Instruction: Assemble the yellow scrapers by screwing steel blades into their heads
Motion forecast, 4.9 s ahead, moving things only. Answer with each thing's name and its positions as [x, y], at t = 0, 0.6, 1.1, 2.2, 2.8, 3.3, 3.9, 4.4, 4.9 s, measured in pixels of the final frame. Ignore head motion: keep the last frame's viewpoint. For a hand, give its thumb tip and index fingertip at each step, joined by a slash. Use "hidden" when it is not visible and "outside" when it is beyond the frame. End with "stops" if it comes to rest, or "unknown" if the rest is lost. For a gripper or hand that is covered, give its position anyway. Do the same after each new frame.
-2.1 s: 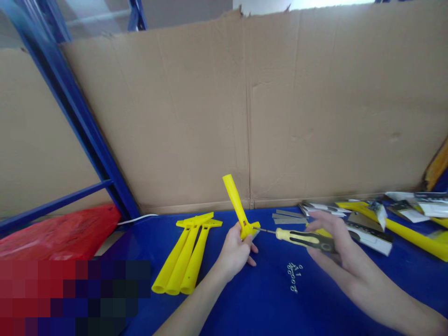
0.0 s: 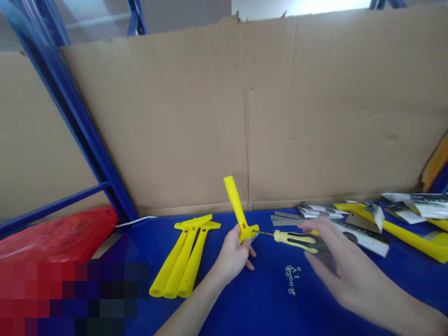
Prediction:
yellow scraper with blade: [238, 209] [238, 208] [239, 208] [240, 208] [233, 207] [262, 221] [274, 251] [345, 218] [351, 223]
yellow and black screwdriver: [299, 241] [300, 244] [300, 243] [300, 242] [314, 234] [303, 243] [304, 245] stops
yellow scraper handle: [195, 259] [195, 259] [195, 259] [195, 259] [195, 259] [195, 259] [195, 259] [195, 259] [200, 247]
left hand: [252, 238]/[253, 230] [256, 238]/[253, 229] [254, 238]/[253, 230] [253, 239]/[253, 229] [255, 232]/[245, 225] [245, 219]/[243, 226] [244, 212]/[241, 216] [245, 220]/[243, 223] [209, 231]/[209, 234]
right hand: [305, 247]/[297, 233] [308, 248]/[301, 249] [305, 239]/[306, 242] [307, 241]/[301, 239] [314, 237]/[308, 230] [305, 241]/[304, 240] [291, 269]/[279, 236] [355, 221]/[348, 216] [347, 221]/[347, 224]

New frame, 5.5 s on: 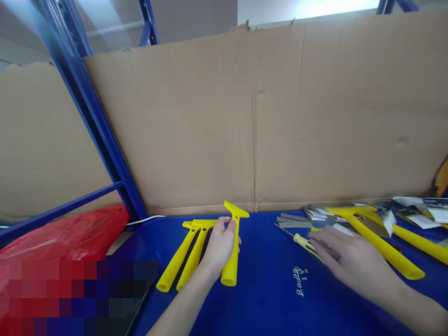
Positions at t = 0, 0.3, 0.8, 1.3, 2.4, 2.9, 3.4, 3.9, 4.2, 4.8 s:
yellow scraper handle: [232, 245] [240, 253] [243, 256] [240, 260] [255, 273] [256, 273] [259, 276] [261, 278] [270, 280] [277, 283]
steel blade: hidden hidden hidden [289, 225] [280, 222] [274, 236] [262, 229] [264, 232] [263, 231] [265, 236]
left hand: [235, 219]/[236, 221] [243, 225]/[241, 228] [244, 228]/[240, 230] [245, 230]/[241, 231] [261, 235]/[260, 235] [267, 235]/[263, 232] [265, 231]/[267, 231] [265, 234]/[268, 235] [263, 233]/[268, 237] [257, 233]/[261, 235]
right hand: [318, 240]/[309, 239] [328, 238]/[327, 235] [325, 231]/[325, 232] [298, 229]/[299, 230] [283, 217]/[285, 219] [280, 235]/[281, 232] [277, 234]/[265, 237] [273, 236]/[268, 235] [271, 236]/[267, 239] [276, 233]/[276, 240]

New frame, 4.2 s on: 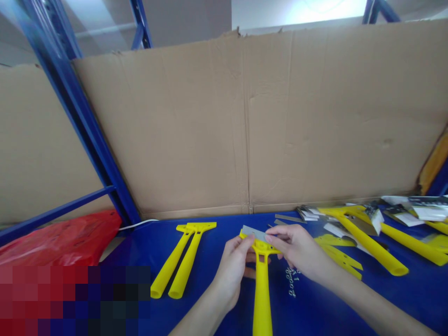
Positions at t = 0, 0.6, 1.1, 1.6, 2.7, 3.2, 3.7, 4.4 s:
yellow scraper handle: [262, 283] [268, 285] [273, 284] [277, 284] [274, 287] [274, 289] [271, 287] [270, 288]
left hand: [256, 235]/[261, 238] [251, 235]/[254, 237] [250, 232]/[254, 238] [251, 235]/[250, 238] [250, 239]/[250, 241] [249, 240]/[247, 238] [244, 236]/[242, 236] [244, 238]/[242, 237]
right hand: [264, 238]/[261, 241] [270, 234]/[269, 241] [272, 229]/[269, 234] [271, 233]/[275, 240] [269, 236]/[270, 242] [270, 236]/[271, 242] [282, 217]/[282, 223] [325, 237]/[331, 240]

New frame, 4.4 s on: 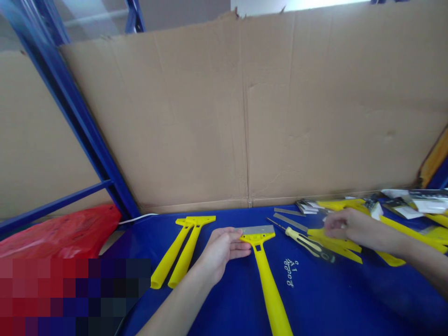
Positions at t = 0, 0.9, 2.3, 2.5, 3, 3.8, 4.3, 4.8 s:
yellow scraper handle: [268, 279] [268, 279] [271, 282] [271, 281] [273, 281] [275, 281] [277, 281] [279, 281]
yellow clamp plate: [321, 232] [259, 230] [262, 234] [261, 233] [261, 233] [261, 234] [264, 239] [264, 239]
left hand: [243, 231]/[240, 230] [246, 233]/[247, 231] [250, 233]/[248, 227] [250, 232]/[248, 228] [249, 232]/[247, 225] [252, 235]/[251, 225] [254, 232]/[252, 228] [252, 237]/[251, 229]
right hand: [323, 230]/[328, 233] [270, 232]/[252, 229] [261, 236]/[253, 233] [262, 232]/[257, 233] [264, 232]/[259, 232] [264, 234]/[257, 230] [264, 239]/[257, 232] [265, 237]/[259, 231]

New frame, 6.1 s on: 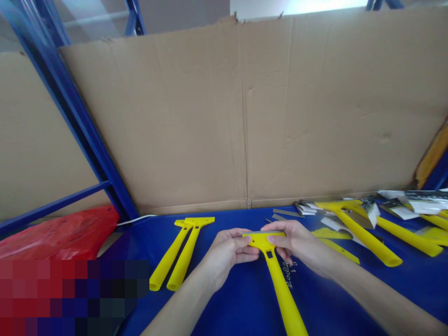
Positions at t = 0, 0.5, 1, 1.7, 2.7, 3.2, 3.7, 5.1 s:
yellow scraper handle: [279, 282] [279, 281] [280, 279] [277, 277] [293, 260] [288, 268] [279, 274] [250, 197]
yellow clamp plate: [263, 239] [264, 239] [265, 233] [264, 230] [276, 210] [271, 219] [267, 229] [262, 228]
left hand: [252, 238]/[253, 232] [252, 237]/[251, 231] [241, 224]/[247, 219] [243, 224]/[245, 225] [286, 283]/[290, 280] [279, 284]/[284, 284] [251, 227]/[249, 226] [253, 230]/[254, 232]
right hand: [265, 238]/[260, 231] [266, 239]/[260, 233] [267, 232]/[262, 226] [267, 230]/[264, 223] [283, 212]/[280, 205] [276, 220]/[274, 214] [269, 228]/[267, 222] [261, 221]/[266, 229]

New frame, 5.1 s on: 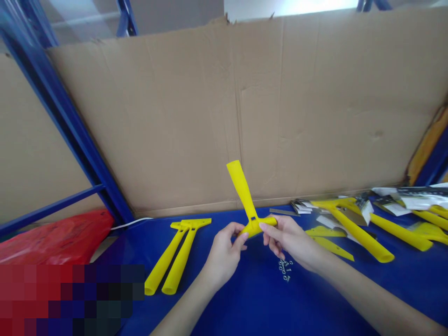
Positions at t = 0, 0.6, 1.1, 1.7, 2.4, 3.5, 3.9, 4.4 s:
yellow scraper handle: [246, 198] [246, 214] [247, 220] stops
small metal screw: hidden hidden hidden [283, 261] [279, 244] [245, 245] hidden hidden
left hand: [249, 231]/[250, 233] [249, 245]/[253, 241] [246, 252]/[249, 247] [247, 251]/[248, 246] [248, 252]/[249, 247] [250, 254]/[254, 252] [250, 254]/[255, 252] [246, 261]/[254, 255]
right hand: [257, 221]/[262, 229] [262, 220]/[263, 228] [288, 262]/[287, 260] [286, 261]/[287, 261] [284, 248]/[282, 250] [249, 243]/[245, 252] [249, 249]/[245, 255] [258, 264]/[242, 252]

